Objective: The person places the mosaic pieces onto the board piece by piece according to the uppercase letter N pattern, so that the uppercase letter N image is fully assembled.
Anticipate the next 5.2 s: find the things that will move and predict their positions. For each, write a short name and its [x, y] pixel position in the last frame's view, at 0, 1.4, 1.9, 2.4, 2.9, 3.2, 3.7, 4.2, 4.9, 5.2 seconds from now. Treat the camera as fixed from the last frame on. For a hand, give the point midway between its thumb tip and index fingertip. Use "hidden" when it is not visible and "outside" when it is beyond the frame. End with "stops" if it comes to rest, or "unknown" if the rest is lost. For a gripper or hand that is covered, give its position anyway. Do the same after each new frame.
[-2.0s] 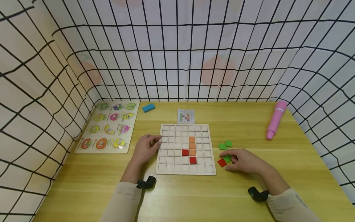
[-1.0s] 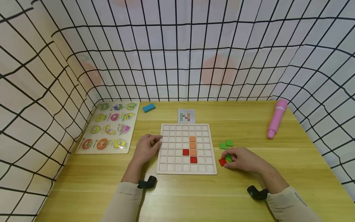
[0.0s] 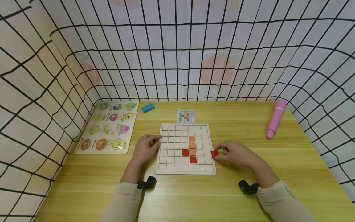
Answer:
red square mosaic tile: [215, 154] [181, 147] [178, 146] stops
right hand: [217, 155] [184, 148] [180, 146] [181, 146] [182, 144] [191, 144] [212, 142] [223, 145] stops

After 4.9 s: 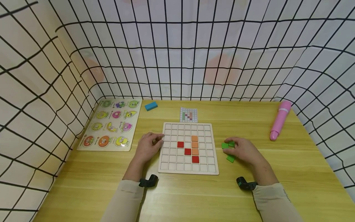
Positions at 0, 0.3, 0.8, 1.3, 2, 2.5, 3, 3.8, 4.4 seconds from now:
green square mosaic tile: [225, 146] [225, 146] [225, 146] [222, 144] [205, 140] [191, 141] [181, 141] [174, 137] [174, 137]
right hand: [226, 145] [226, 145] [226, 146] [223, 144] [207, 142] [192, 142] [182, 142] [176, 139] [177, 137]

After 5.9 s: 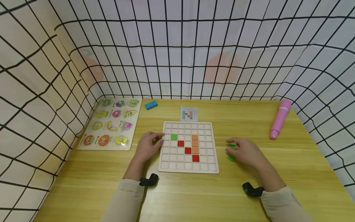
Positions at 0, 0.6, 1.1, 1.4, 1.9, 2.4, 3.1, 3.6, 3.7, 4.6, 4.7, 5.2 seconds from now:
green square mosaic tile: [233, 150] [233, 150] [232, 150] [232, 150] [231, 149] [219, 145] [199, 144] [187, 144] [185, 145] [174, 144] stops
right hand: [228, 145] [237, 152] [235, 151] [235, 151] [234, 150] [222, 145] [202, 145] [190, 146] [187, 145] [177, 143] stops

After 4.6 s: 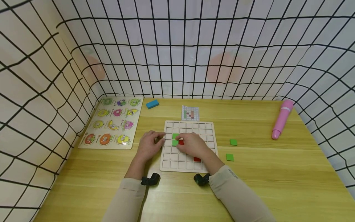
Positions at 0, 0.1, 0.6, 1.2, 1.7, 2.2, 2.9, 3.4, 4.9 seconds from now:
right hand: [178, 143] [178, 143] [178, 143] [178, 143] [180, 142] [192, 141] [218, 140] [231, 140] [235, 142]

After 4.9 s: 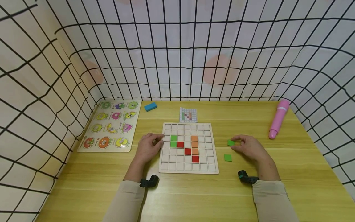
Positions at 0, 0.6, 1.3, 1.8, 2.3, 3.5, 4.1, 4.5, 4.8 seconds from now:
green square mosaic tile: [231, 143] [228, 141] [215, 140] [203, 143] [192, 149] [173, 151] stops
right hand: [233, 143] [230, 141] [217, 140] [205, 144] [194, 150] [175, 151] [179, 151] [195, 147] [213, 148]

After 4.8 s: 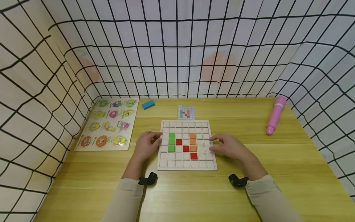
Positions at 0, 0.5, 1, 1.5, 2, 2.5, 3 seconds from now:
green square mosaic tile: [226, 154] [226, 154] [225, 153] [211, 149] [194, 149] [175, 155] [171, 156]
right hand: [211, 145] [226, 153] [226, 154] [213, 150] [195, 151] [178, 156] [173, 157]

